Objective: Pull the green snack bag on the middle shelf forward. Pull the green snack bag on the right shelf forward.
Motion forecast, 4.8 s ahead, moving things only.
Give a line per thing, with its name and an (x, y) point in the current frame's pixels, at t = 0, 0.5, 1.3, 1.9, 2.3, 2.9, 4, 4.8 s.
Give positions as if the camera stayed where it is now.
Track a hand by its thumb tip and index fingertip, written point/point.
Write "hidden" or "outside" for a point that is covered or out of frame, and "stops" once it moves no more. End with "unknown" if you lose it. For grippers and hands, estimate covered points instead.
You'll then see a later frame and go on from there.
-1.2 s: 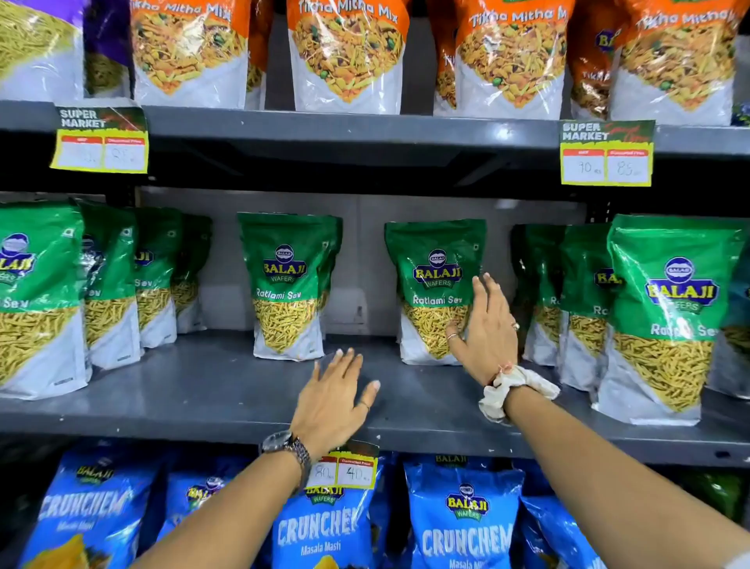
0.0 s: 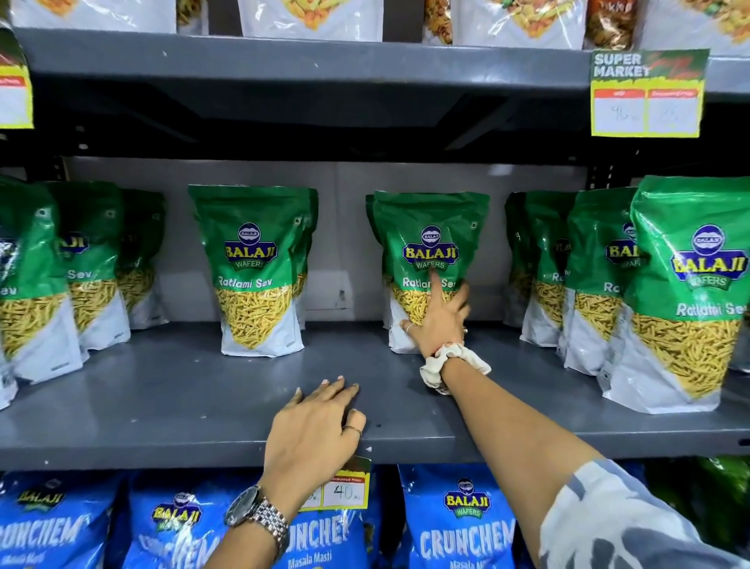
green Balaji Ratlami Sev bag: (429, 272) (437, 279) (460, 292) (458, 292) (461, 292) stops
green Balaji Ratlami Sev bag: (253, 271) (253, 271) (253, 271) (253, 271) (253, 271) (253, 271) (253, 269) (199, 290)
left hand: (353, 410)/(360, 374) (355, 412)/(360, 378) (356, 410)/(360, 381) (356, 409)/(360, 382) (312, 411)/(322, 383) (95, 411)/(121, 387) (76, 413)/(122, 390) (70, 412)/(120, 389)
right hand: (402, 323)/(432, 273) (412, 338)/(440, 278) (425, 369)/(467, 295) (423, 369)/(466, 296) (455, 330)/(490, 292) (253, 322)/(274, 290) (222, 321)/(255, 267) (163, 365)/(199, 285)

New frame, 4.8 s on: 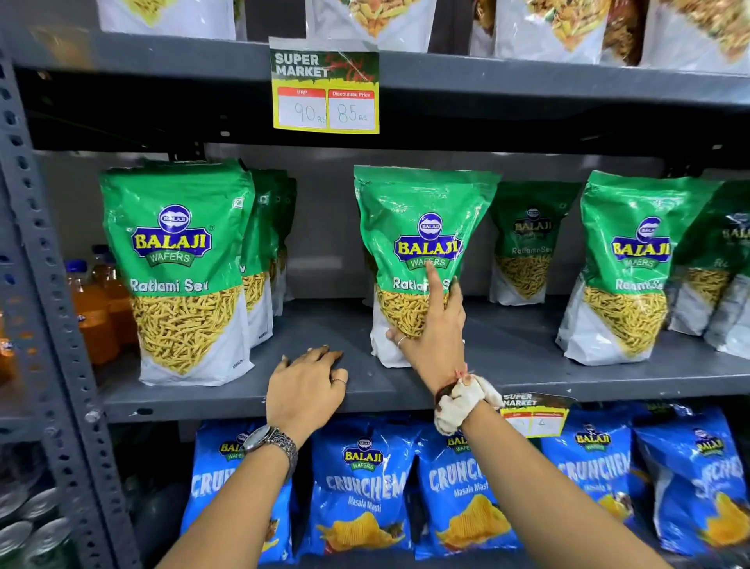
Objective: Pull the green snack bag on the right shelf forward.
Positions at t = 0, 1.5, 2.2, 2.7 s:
right hand: (391, 330)/(429, 263) (398, 373)/(422, 310) (390, 364)/(408, 300) (389, 359)/(411, 299)

